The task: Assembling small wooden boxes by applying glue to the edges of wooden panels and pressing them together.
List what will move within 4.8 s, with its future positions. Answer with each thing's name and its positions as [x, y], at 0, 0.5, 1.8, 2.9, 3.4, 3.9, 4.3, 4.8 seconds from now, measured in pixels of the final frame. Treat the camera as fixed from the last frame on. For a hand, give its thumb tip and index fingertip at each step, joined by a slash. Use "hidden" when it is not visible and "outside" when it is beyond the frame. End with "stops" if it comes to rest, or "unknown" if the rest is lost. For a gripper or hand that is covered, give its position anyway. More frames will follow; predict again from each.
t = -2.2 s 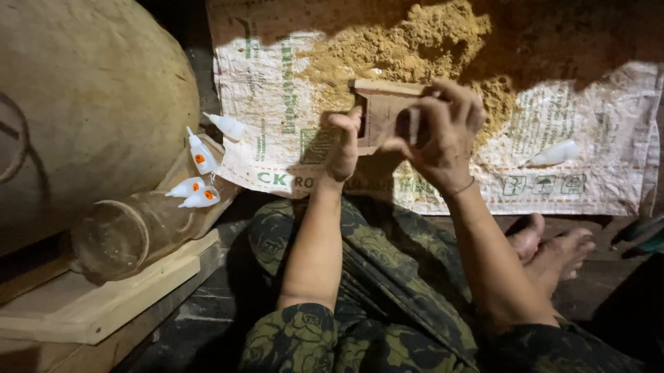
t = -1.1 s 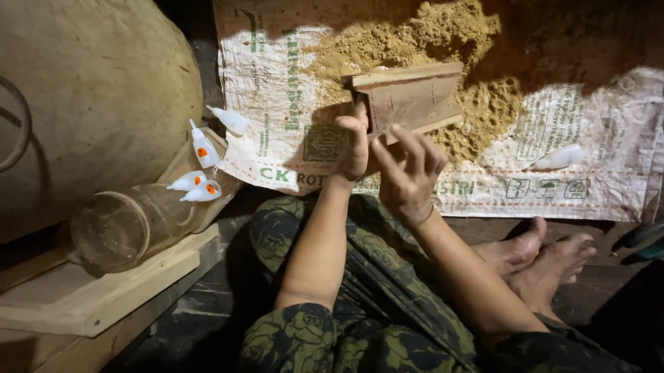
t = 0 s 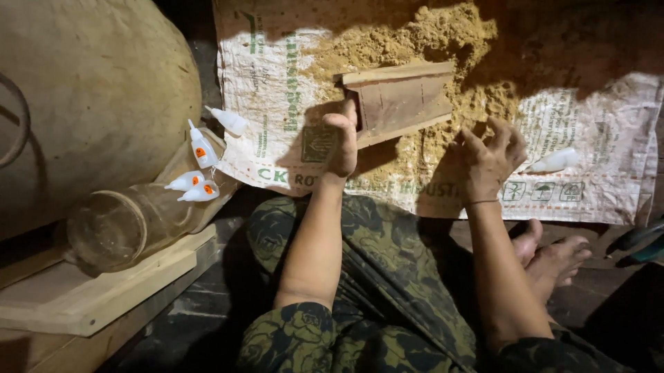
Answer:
small wooden box: [402, 103] [407, 107] [393, 100] [404, 116] [405, 122] [406, 125] [403, 122] [400, 118]
left hand: [331, 122]/[337, 104] [339, 122]/[361, 96] [325, 114]/[344, 89] [330, 118]/[359, 98] [329, 119]/[359, 99] [336, 117]/[363, 103] [339, 116]/[359, 102] [336, 115]/[354, 102]
right hand: [460, 134]/[464, 136] [419, 134]/[426, 141] [463, 130]/[463, 131] [446, 140]/[455, 126] [444, 136]/[457, 126] [426, 134]/[449, 125] [442, 125]/[449, 119] [463, 144]/[468, 145]

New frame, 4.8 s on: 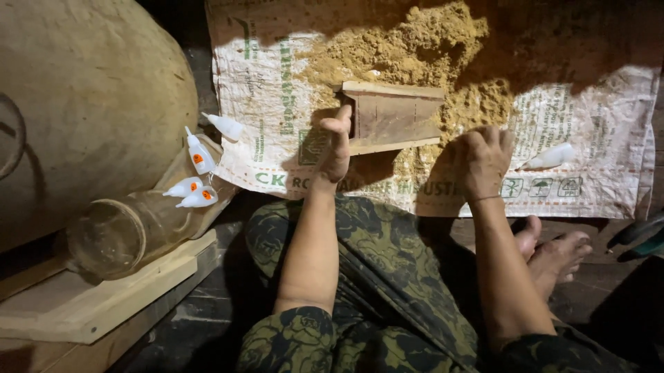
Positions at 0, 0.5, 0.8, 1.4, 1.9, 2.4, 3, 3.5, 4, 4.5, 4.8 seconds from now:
left hand: [330, 116]/[349, 102] [332, 119]/[356, 100] [333, 126]/[358, 101] [337, 124]/[356, 101] [334, 124]/[353, 101] [336, 117]/[357, 94] [341, 110]/[353, 93] [337, 114]/[352, 95] [338, 114]/[352, 100] [352, 124]/[352, 102] [339, 121]/[356, 99]
right hand: [459, 141]/[465, 142] [388, 149]/[408, 137] [389, 146]/[414, 125] [382, 138]/[415, 118] [395, 129]/[428, 116] [437, 130]/[447, 123] [402, 155]/[399, 144] [434, 149]/[441, 146] [427, 133]/[439, 116] [394, 141]/[435, 105] [399, 126]/[427, 109]

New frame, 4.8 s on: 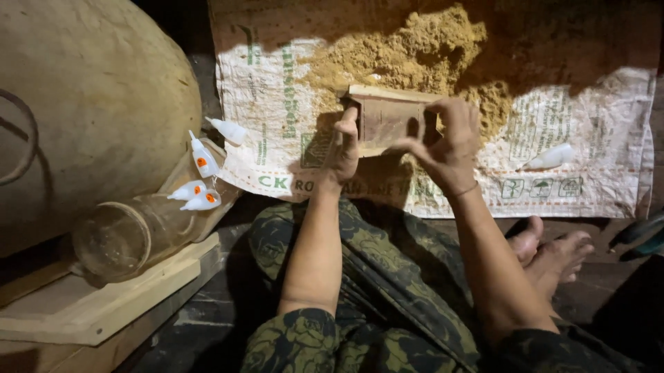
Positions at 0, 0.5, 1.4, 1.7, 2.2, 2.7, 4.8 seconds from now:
right hand: [401, 127]/[428, 110] [437, 114]/[448, 110] [379, 152]/[373, 149] [384, 160]/[373, 149] [390, 155]/[389, 147] [381, 129]/[400, 108] [453, 119]/[466, 113]

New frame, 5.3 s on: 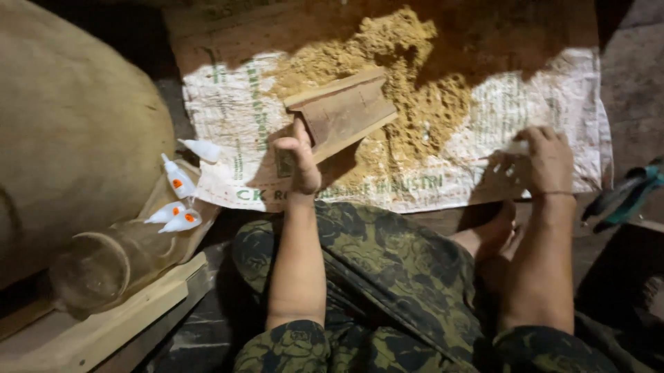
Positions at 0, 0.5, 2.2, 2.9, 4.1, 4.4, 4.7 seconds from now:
small wooden box: [344, 113] [353, 112] [350, 110] [360, 111] [357, 108] stops
small white glue bottle: [518, 148] [401, 145] [354, 161] [356, 165] [358, 156] [368, 156] [366, 159]
left hand: [280, 142]/[302, 112] [299, 138]/[289, 121] [300, 131]/[308, 105] [323, 134]/[317, 112] [344, 157]/[315, 116] [342, 159]/[314, 115] [318, 128]/[312, 110]
right hand: [512, 156]/[516, 142] [398, 158]/[407, 130] [351, 176]/[357, 161] [356, 174]/[359, 159] [358, 166]/[362, 151] [366, 162]/[372, 148] [365, 169]/[374, 153]

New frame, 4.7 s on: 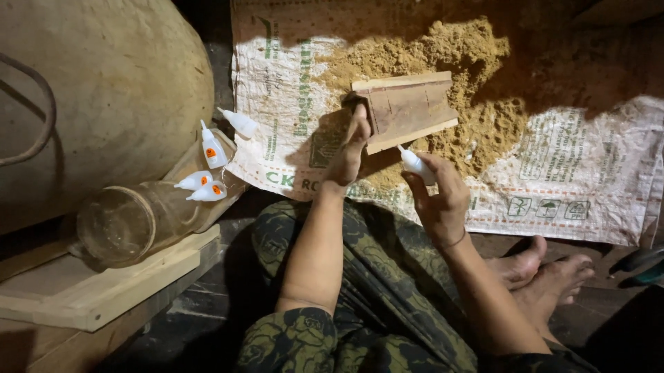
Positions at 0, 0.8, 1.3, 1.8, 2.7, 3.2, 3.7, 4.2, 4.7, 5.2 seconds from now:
small white glue bottle: [416, 165] [391, 180] [417, 171] [397, 171] [386, 172] [384, 172] [396, 167] [409, 166] [420, 162] [429, 159]
left hand: [370, 122]/[364, 102] [365, 133]/[374, 96] [342, 120]/[376, 90] [342, 119]/[366, 97] stops
right hand: [406, 174]/[420, 159] [384, 179]/[393, 166] [408, 178]/[414, 165] [399, 177]/[405, 165] [390, 174]/[388, 167] [389, 175]/[387, 167] [400, 171]/[399, 165] [413, 167]/[414, 162] [425, 164]/[424, 159] [432, 161]/[432, 155]

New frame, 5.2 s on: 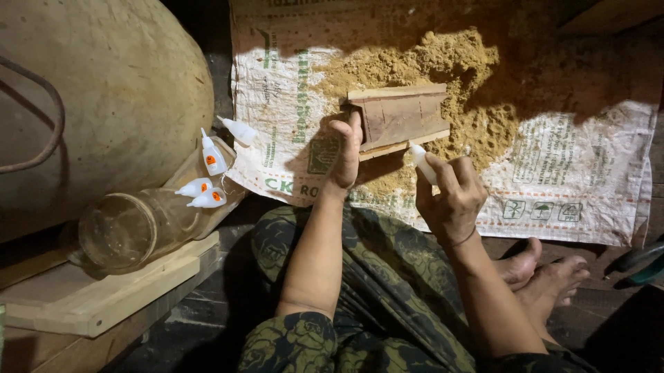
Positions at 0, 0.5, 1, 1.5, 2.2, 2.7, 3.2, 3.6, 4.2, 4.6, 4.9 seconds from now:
small wooden box: [400, 119] [400, 119] [400, 119] [398, 120] [397, 119] [397, 120] [394, 119] [393, 118] [363, 94] [357, 105] [402, 123]
small white glue bottle: [423, 163] [433, 161] [441, 160] [447, 157] [455, 154] [468, 153] [462, 150] [471, 151] [558, 162] [553, 175] hidden
left hand: [335, 126]/[359, 104] [333, 130]/[356, 106] [331, 130]/[355, 106] [330, 132]/[356, 106] [334, 130]/[356, 106] [335, 128]/[358, 103] [330, 130]/[352, 105] [361, 129]/[351, 110] [368, 131]/[360, 136] [348, 123]/[339, 123] [391, 163]/[375, 156]
right hand: [426, 165]/[426, 159] [435, 162]/[436, 157] [439, 160]/[443, 154] [446, 159]/[450, 151] [453, 157]/[458, 150] [466, 155]/[472, 149] [461, 153]/[464, 150] [467, 154]/[476, 149] [549, 165]/[570, 163] [557, 188]/[616, 170] [549, 152]/[524, 135]

